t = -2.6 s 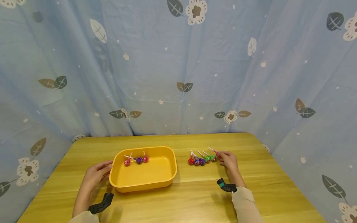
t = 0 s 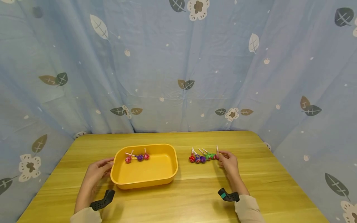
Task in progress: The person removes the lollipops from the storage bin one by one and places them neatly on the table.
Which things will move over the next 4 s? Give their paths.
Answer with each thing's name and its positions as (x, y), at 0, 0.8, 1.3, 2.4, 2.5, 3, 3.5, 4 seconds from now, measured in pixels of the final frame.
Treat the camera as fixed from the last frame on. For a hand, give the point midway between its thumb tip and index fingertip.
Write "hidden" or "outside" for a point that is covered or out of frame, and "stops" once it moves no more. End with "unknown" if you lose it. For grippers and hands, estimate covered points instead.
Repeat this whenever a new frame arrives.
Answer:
pink lollipop: (147, 157) (147, 157) (147, 157) (147, 157) (147, 157) (147, 157) (145, 157) (136, 172)
right hand: (217, 153) (194, 150) (181, 149) (153, 149) (151, 149) (146, 152) (144, 154) (140, 158)

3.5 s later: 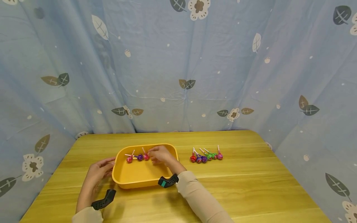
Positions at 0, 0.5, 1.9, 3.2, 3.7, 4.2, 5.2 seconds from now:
pink lollipop: (146, 157) (138, 171) (145, 173) (165, 156) (173, 153) (180, 151) (206, 149)
right hand: (146, 154) (141, 157) (138, 169) (162, 154) (171, 151) (179, 147) (205, 145)

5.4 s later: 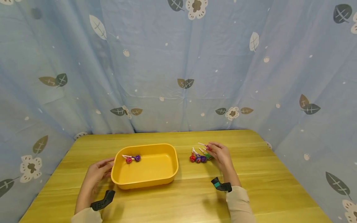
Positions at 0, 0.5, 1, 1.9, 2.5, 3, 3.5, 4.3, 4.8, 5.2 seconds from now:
pink lollipop: (208, 147) (217, 149) (220, 149) (225, 154) stops
right hand: (208, 144) (216, 146) (220, 146) (226, 152) (223, 153) (223, 153) (225, 151) (200, 145) (175, 143) (161, 141)

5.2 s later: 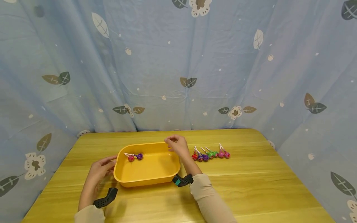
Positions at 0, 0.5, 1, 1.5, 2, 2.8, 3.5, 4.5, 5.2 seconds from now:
purple lollipop: (139, 157) (139, 157) (139, 157) (139, 159) (139, 162) (144, 160) (160, 155) (187, 150) (208, 151)
right hand: (164, 140) (148, 143) (139, 152) (137, 157) (137, 161) (141, 159) (158, 153) (186, 148) (208, 148)

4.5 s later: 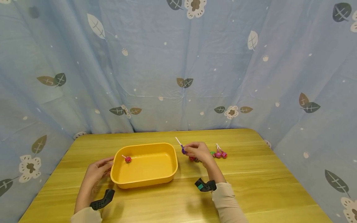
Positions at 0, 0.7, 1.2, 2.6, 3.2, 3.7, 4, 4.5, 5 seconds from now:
purple lollipop: (184, 151) (205, 151) (219, 150) (233, 154) (230, 155) stops
right hand: (183, 148) (205, 148) (220, 148) (233, 152) (231, 152) (229, 153) (229, 152) (226, 146) (200, 141)

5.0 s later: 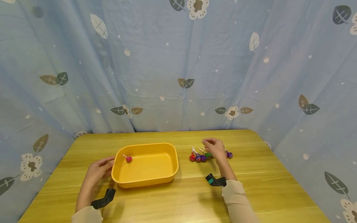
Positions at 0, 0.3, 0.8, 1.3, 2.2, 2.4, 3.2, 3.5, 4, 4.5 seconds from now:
pink lollipop: (129, 159) (129, 159) (129, 159) (129, 159) (129, 159) (129, 160) (125, 161) (125, 163) (124, 164) (126, 163)
right hand: (201, 141) (183, 140) (158, 140) (142, 144) (127, 156) (125, 156) (125, 159) (124, 161) (122, 165) (125, 166)

